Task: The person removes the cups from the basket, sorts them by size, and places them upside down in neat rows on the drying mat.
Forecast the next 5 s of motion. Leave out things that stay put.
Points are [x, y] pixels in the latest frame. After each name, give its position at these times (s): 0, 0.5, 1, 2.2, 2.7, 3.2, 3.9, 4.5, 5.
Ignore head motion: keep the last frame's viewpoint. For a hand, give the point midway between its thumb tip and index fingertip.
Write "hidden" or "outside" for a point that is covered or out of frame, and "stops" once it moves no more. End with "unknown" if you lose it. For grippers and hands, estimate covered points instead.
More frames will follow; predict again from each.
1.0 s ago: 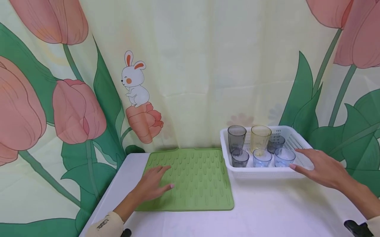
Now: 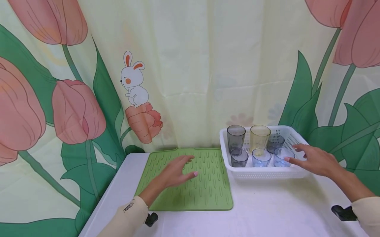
small clear blue cup: [283, 158] [283, 158] [283, 158] [281, 158] [281, 157] [284, 152] [274, 150] [258, 159] [253, 162]
left hand: [198, 166] [210, 160] [221, 155] [240, 154] [245, 154] [245, 154] [251, 152] [255, 156] [253, 159]
right hand: [293, 154] [291, 154] [289, 154] [284, 159] [284, 159] [287, 152] [275, 148] [258, 155] [254, 160]

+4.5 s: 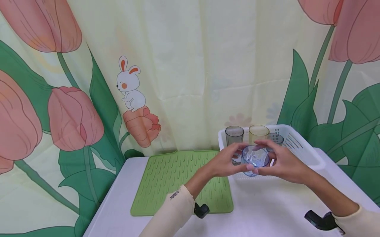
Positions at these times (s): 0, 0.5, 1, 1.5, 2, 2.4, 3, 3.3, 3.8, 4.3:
small clear blue cup: [255, 160] [251, 163] [244, 162] [243, 162] [240, 166] [237, 169] [238, 172] [235, 174] [235, 172] [233, 171]
left hand: [253, 157] [251, 160] [245, 159] [243, 158] [240, 161] [239, 167] [233, 170] [231, 175] stops
right hand: [256, 156] [252, 161] [249, 162] [241, 171] [242, 176] [244, 178] [244, 175] stops

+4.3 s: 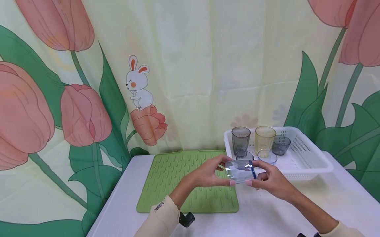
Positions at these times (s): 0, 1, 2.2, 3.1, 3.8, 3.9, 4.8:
small clear blue cup: [240, 171] [236, 175] [222, 177] [204, 171] [184, 160] [182, 159] [165, 156]
left hand: [236, 172] [234, 181] [200, 186] [165, 196] [153, 201] [151, 201] [149, 204]
right hand: [251, 174] [243, 172] [226, 173] [205, 167] [185, 156] [183, 155] [166, 153]

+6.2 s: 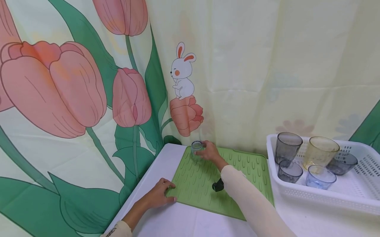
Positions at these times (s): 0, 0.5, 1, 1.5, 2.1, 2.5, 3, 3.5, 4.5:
left hand: [178, 195] [178, 194] [179, 194] [180, 194] [179, 195] [178, 195] [184, 190] [200, 185] [235, 176]
right hand: [200, 148] [204, 149] [211, 152] [224, 155] [259, 164] [292, 170] [325, 171] [328, 172] [325, 178]

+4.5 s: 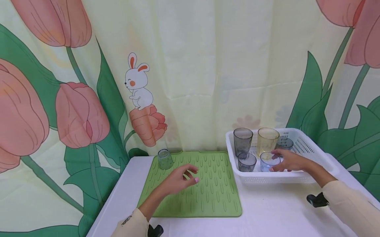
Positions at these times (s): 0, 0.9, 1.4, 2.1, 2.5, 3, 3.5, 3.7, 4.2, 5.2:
small clear blue cup: [271, 163] [270, 159] [260, 155] [238, 170] [236, 174] [233, 173] [231, 172] [229, 171] [229, 172] [221, 174]
left hand: [201, 176] [221, 169] [228, 161] [236, 168] [237, 173] [233, 170] [231, 168] [229, 168] [223, 171] [213, 179]
right hand: [274, 162] [273, 157] [263, 154] [241, 171] [238, 174] [237, 175] [230, 183] [230, 183] [235, 180] [231, 173]

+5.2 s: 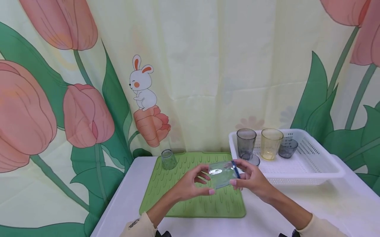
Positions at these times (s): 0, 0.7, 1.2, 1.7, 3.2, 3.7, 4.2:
small clear blue cup: [224, 174] [220, 168] [213, 166] [206, 165] [188, 158] stops
left hand: [216, 180] [189, 188] [169, 195] [160, 201] [155, 209] stops
right hand: [233, 173] [225, 166] [216, 164] [208, 163] [189, 155] stops

